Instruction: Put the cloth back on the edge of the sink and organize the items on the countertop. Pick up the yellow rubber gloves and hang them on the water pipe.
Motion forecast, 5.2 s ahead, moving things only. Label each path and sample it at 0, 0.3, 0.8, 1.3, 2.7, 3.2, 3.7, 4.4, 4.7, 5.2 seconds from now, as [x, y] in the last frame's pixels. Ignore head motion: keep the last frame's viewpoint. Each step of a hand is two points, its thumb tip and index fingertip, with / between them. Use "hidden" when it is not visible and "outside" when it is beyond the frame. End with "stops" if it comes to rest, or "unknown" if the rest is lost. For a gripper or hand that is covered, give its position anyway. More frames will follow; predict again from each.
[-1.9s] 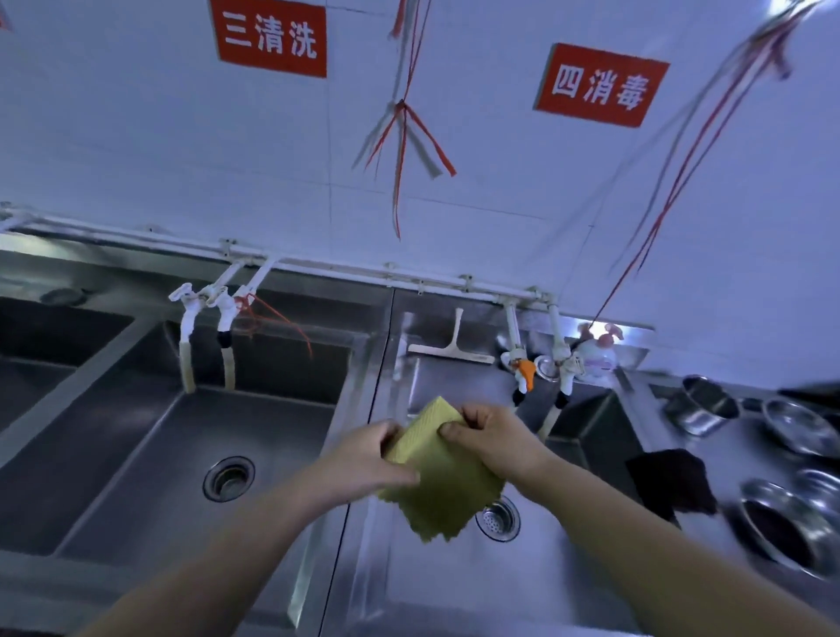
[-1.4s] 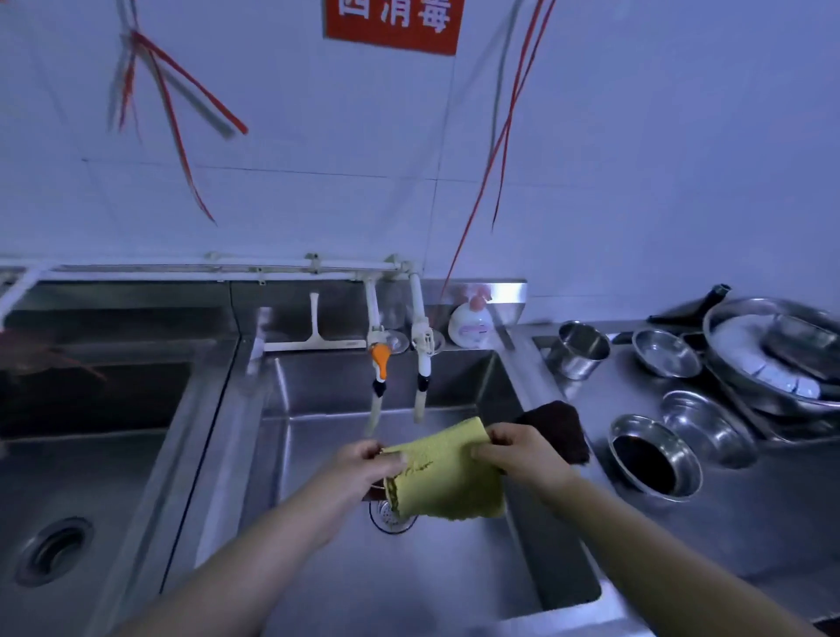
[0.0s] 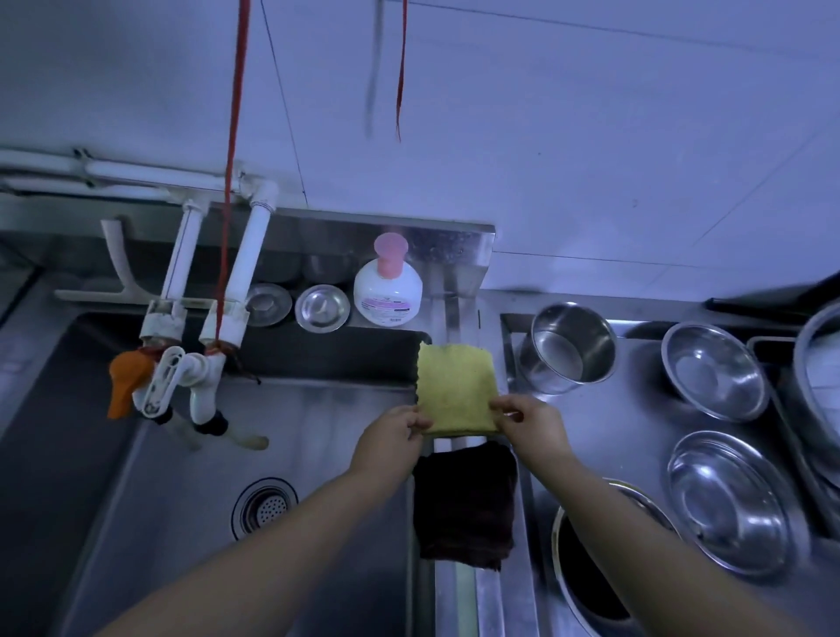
yellow-green cloth: [457, 389] [452, 391] [451, 416] stops
left hand: [415, 432]/[431, 421] [378, 436]/[395, 422] outside/[46, 612] unknown
right hand: [502, 418]/[489, 402] [487, 408]/[472, 393] [191, 563]/[207, 556] outside unknown

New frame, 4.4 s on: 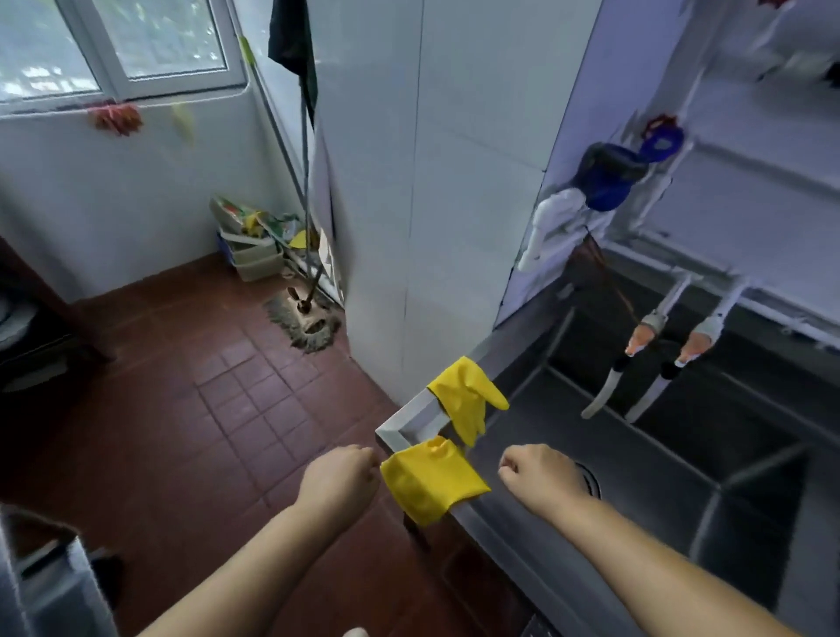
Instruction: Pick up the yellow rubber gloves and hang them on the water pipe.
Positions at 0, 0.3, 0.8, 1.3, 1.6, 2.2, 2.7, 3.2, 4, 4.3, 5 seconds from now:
yellow rubber glove: [432, 479] [440, 481] [445, 477] [436, 420] [399, 390] [452, 380] [627, 550] outside hidden hidden hidden
yellow rubber glove: [467, 395] [467, 395] [467, 395] [467, 395] [459, 387] [556, 423] outside hidden hidden hidden hidden
left hand: [371, 464]/[376, 459] [423, 437]/[416, 434] [444, 435]/[453, 434] [431, 376]/[442, 367] [427, 356]/[422, 340] [488, 353]/[494, 355] [719, 578]/[730, 586] outside unknown
right hand: [502, 460]/[498, 465] [504, 459]/[497, 465] [503, 433]/[476, 414] [508, 398]/[494, 390] [481, 360]/[484, 357] [564, 412]/[563, 421] outside unknown

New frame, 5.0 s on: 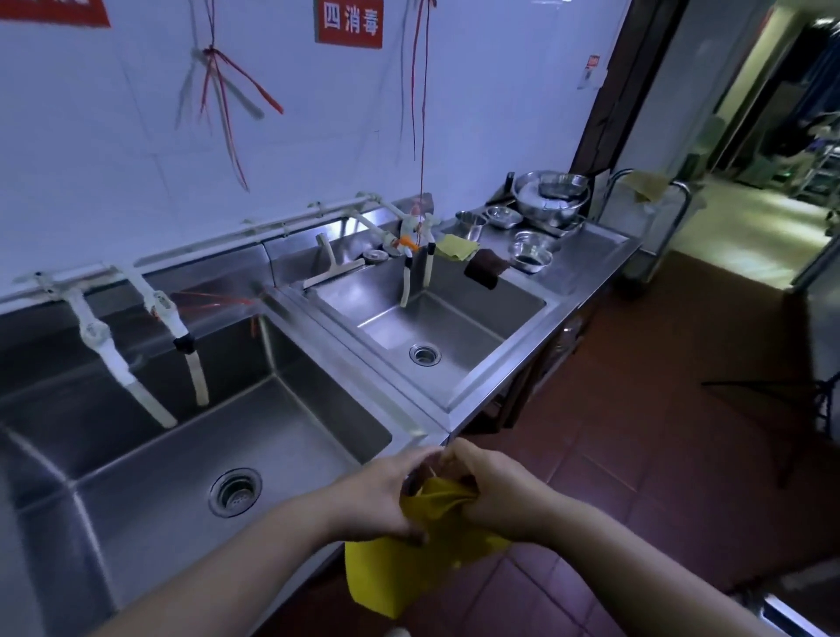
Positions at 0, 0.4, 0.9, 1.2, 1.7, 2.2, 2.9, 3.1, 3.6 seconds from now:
yellow rubber glove: [417, 552] [472, 381] [516, 305] [521, 287] [469, 213] [440, 178] [429, 190] [426, 195] [428, 205]
yellow rubber glove: [449, 519] [496, 365] [529, 290] [529, 267] [478, 198] [445, 165] [434, 178] [431, 184] [432, 192]
left hand: [433, 540]/[453, 445] [468, 357]/[468, 352] [516, 282]/[507, 281] [505, 289]/[498, 283] [426, 199]/[423, 201] [396, 154]/[400, 153] [403, 171]/[412, 177] [404, 177]/[407, 194] [408, 184]/[418, 192]
right hand: [465, 503]/[440, 474] [511, 365]/[492, 344] [543, 305]/[535, 293] [545, 262]/[540, 258] [493, 207]/[493, 201] [457, 171]/[459, 168] [438, 182]/[441, 180] [437, 189]/[440, 186] [435, 203]/[429, 192]

